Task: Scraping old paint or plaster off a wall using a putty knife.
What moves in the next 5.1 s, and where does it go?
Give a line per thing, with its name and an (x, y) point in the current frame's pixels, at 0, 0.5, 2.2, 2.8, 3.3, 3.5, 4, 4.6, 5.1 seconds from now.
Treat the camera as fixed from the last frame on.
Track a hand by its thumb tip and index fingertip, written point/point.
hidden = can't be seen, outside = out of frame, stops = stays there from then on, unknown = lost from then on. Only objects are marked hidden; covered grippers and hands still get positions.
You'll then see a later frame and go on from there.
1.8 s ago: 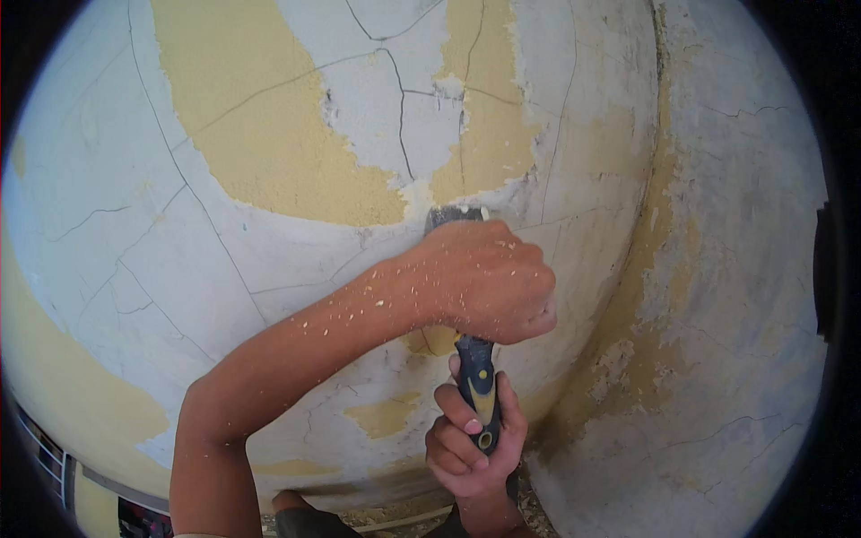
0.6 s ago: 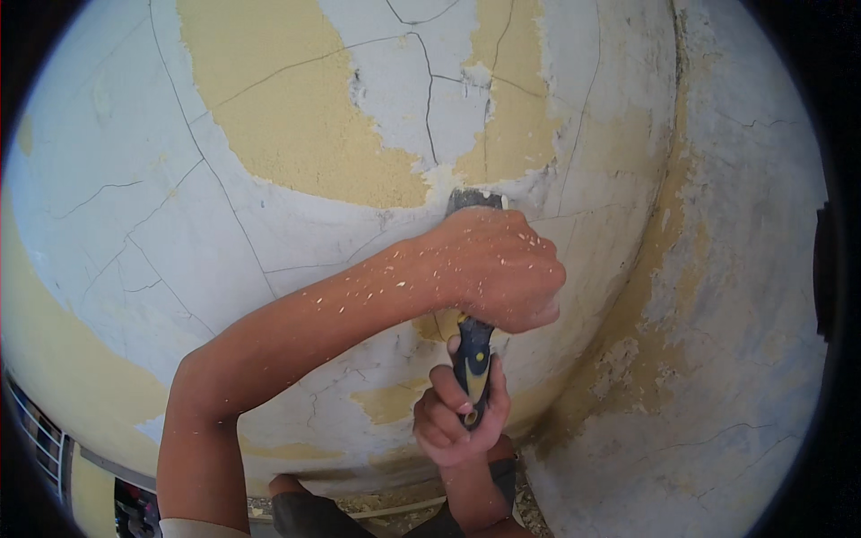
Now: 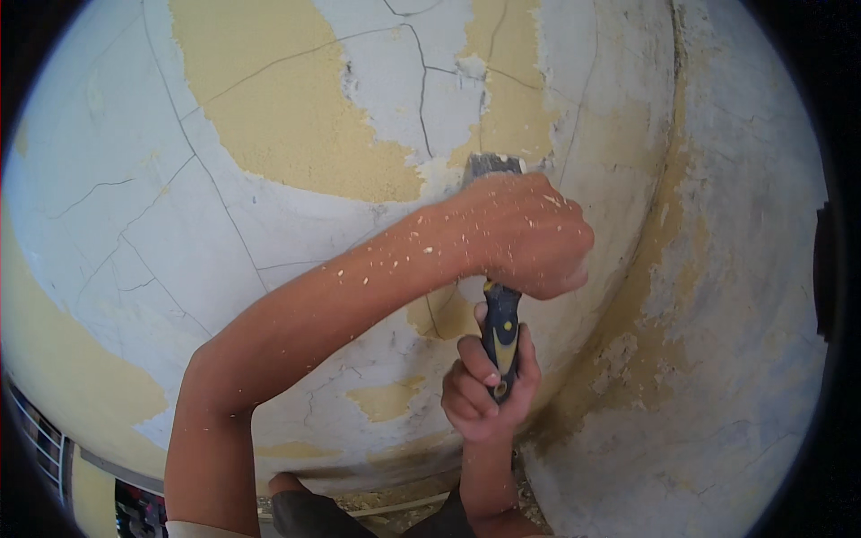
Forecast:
putty knife with black and yellow handle: (500, 282) (485, 297) (513, 251) (541, 235) (494, 305) (515, 269) (549, 500) (571, 460) (573, 358)
left hand: (555, 277)/(518, 268) (550, 276)/(502, 266) (541, 280)/(497, 267) (600, 234)/(548, 223) (580, 265)/(534, 253) (582, 253)/(542, 245) (481, 516)/(500, 502) (472, 493)/(475, 486) (419, 514)/(421, 508)
right hand: (517, 343)/(466, 317) (508, 345)/(456, 321) (523, 325)/(475, 304) (553, 312)/(512, 289) (534, 319)/(483, 305) (529, 327)/(492, 316) (544, 511)/(549, 507) (559, 474)/(560, 470) (558, 391)/(567, 364)

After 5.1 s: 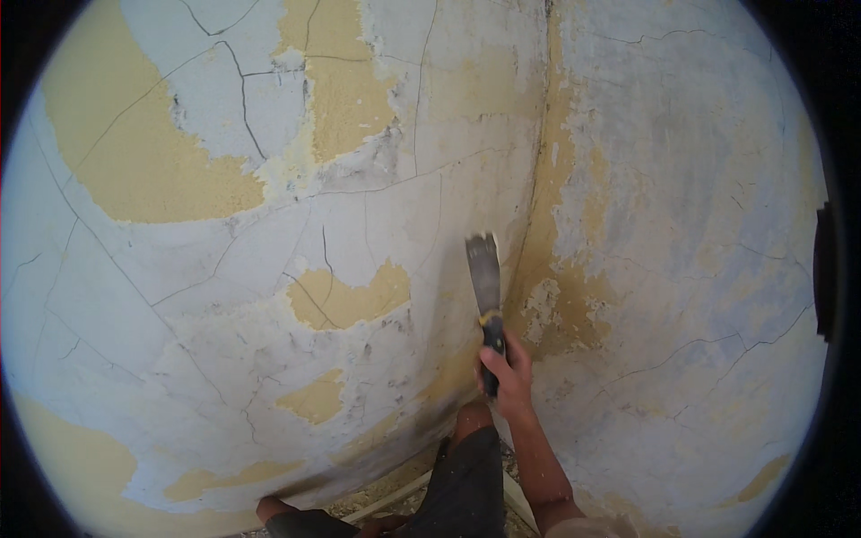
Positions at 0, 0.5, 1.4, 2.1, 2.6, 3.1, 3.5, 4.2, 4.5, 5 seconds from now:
putty knife with black and yellow handle: (490, 316) (482, 247) (419, 287) hidden hidden hidden hidden hidden hidden hidden
left hand: (408, 500)/(408, 494) (397, 516)/(399, 512) (392, 516)/(391, 505) (402, 511)/(403, 506) (411, 510)/(411, 506) (407, 510)/(408, 508) (409, 512)/(405, 510) (222, 480)/(212, 489) unknown
right hand: (482, 352)/(486, 323) (485, 273)/(487, 234) (434, 330)/(427, 276) (648, 537)/(666, 508) (448, 448)/(444, 430) (440, 447)/(439, 430) (436, 449)/(436, 432) stops

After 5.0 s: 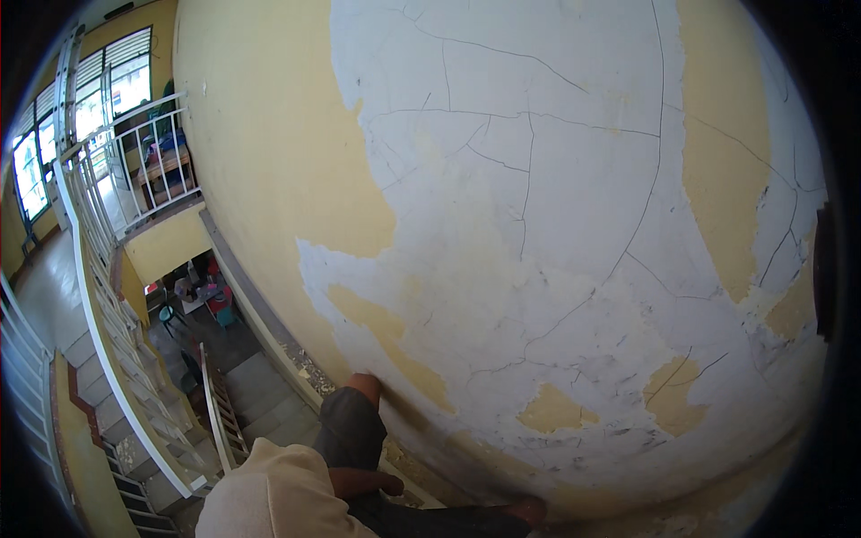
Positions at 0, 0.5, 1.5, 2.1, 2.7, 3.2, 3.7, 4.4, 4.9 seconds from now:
putty knife with black and yellow handle: hidden hidden hidden (414, 297) outside outside outside outside outside
left hand: (368, 325)/(352, 316) (370, 326)/(355, 320) (378, 332)/(369, 328) (420, 321)/(405, 292) outside outside outside outside outside
right hand: (506, 511)/(519, 504) (501, 508)/(515, 502) (460, 487)/(470, 484) (444, 471)/(451, 469) (434, 469)/(439, 468) (429, 470)/(433, 470) (427, 470)/(430, 471) (428, 475)/(429, 476) (430, 478)/(431, 480)

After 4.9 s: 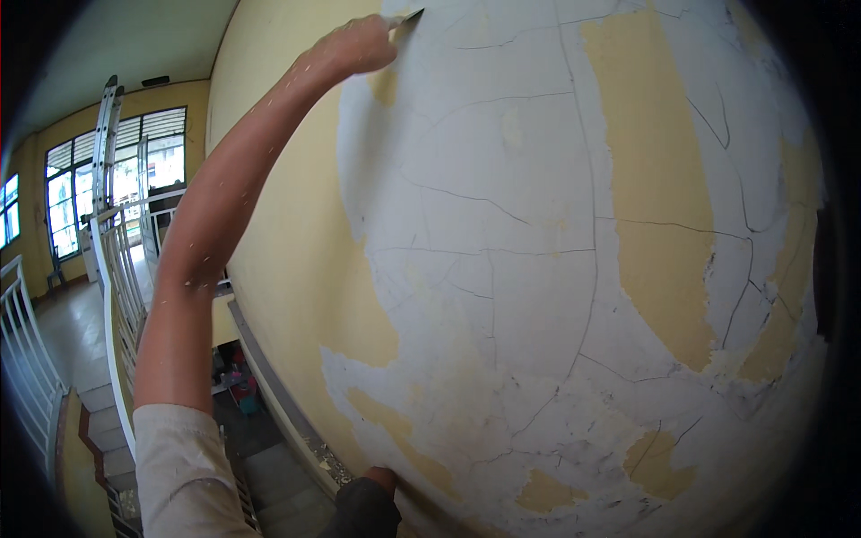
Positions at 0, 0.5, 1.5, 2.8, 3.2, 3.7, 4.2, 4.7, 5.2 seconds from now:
putty knife with black and yellow handle: (381, 28) (363, 53) (356, 59) (372, 58) (377, 67) (368, 47) (365, 60) (364, 57) (363, 74)
left hand: (388, 25)/(392, 7) (375, 56)/(377, 35) (367, 47)/(362, 39) (379, 51)/(379, 32) (396, 58)/(395, 46) (388, 46)/(381, 40) (397, 45)/(397, 41) (385, 47)/(383, 51) (380, 63)/(387, 53)

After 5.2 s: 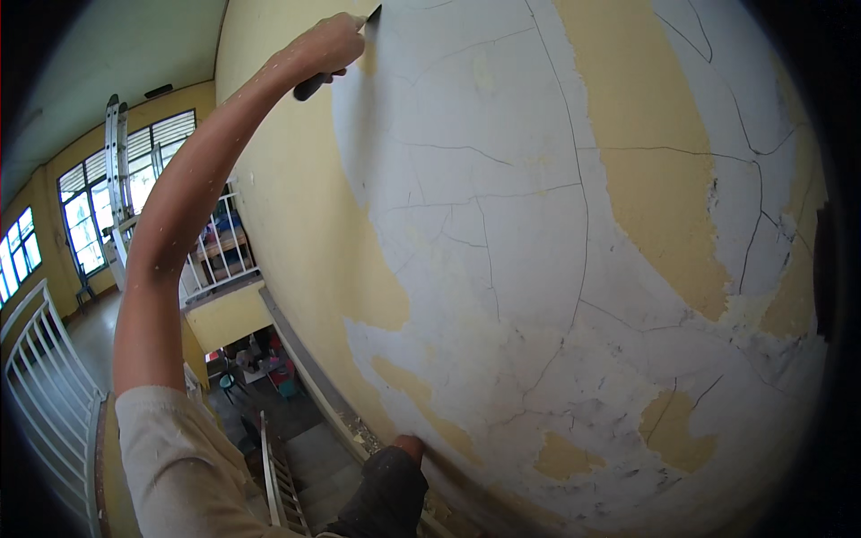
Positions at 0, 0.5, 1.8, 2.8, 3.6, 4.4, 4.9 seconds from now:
putty knife with black and yellow handle: (343, 50) (334, 43) (340, 39) (348, 54) (324, 32) (338, 51) (330, 33)
left hand: (356, 37)/(363, 27) (341, 34)/(338, 37) (342, 23)/(341, 23) (351, 34)/(354, 26) (340, 32)/(334, 36) (343, 31)/(336, 39) (343, 24)/(333, 37)

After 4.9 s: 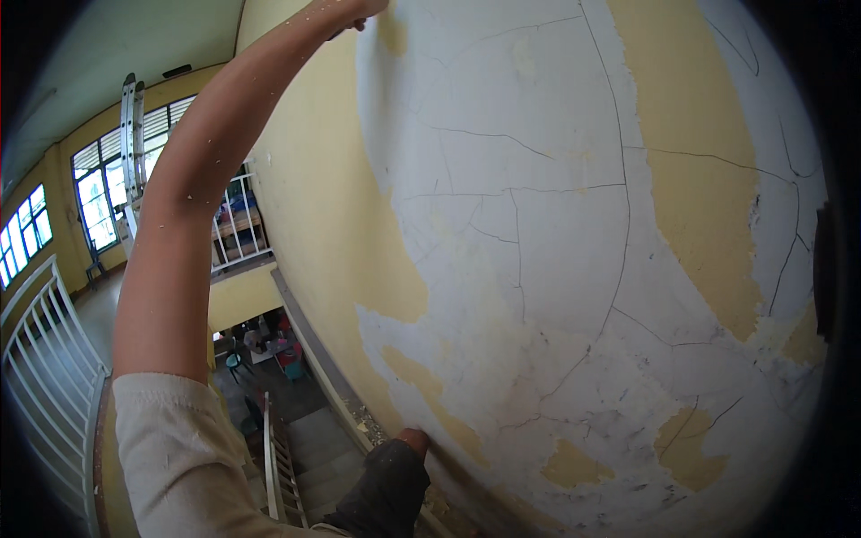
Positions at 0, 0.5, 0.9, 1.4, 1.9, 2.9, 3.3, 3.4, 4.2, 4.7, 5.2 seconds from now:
putty knife with black and yellow handle: (358, 11) (365, 13) hidden hidden hidden outside outside (371, 4) (436, 391) (527, 495) (627, 485)
left hand: (372, 2)/(361, 15) outside/(363, 7) (368, 2)/(365, 9) (372, 2)/(364, 10) outside/(364, 3) (362, 5)/(362, 6) (366, 3)/(364, 7) (363, 5)/(360, 6) (448, 368)/(462, 379) (557, 456)/(563, 474) (678, 437)/(673, 462)
right hand: (475, 531)/(473, 529) (472, 534)/(471, 531) (475, 537)/(472, 536) (476, 533)/(477, 530) (477, 532)/(474, 532) (473, 533)/(472, 530) (477, 533)/(481, 525) (477, 533)/(479, 528) (476, 527)/(477, 521) (510, 529)/(498, 512) (610, 531)/(588, 498)

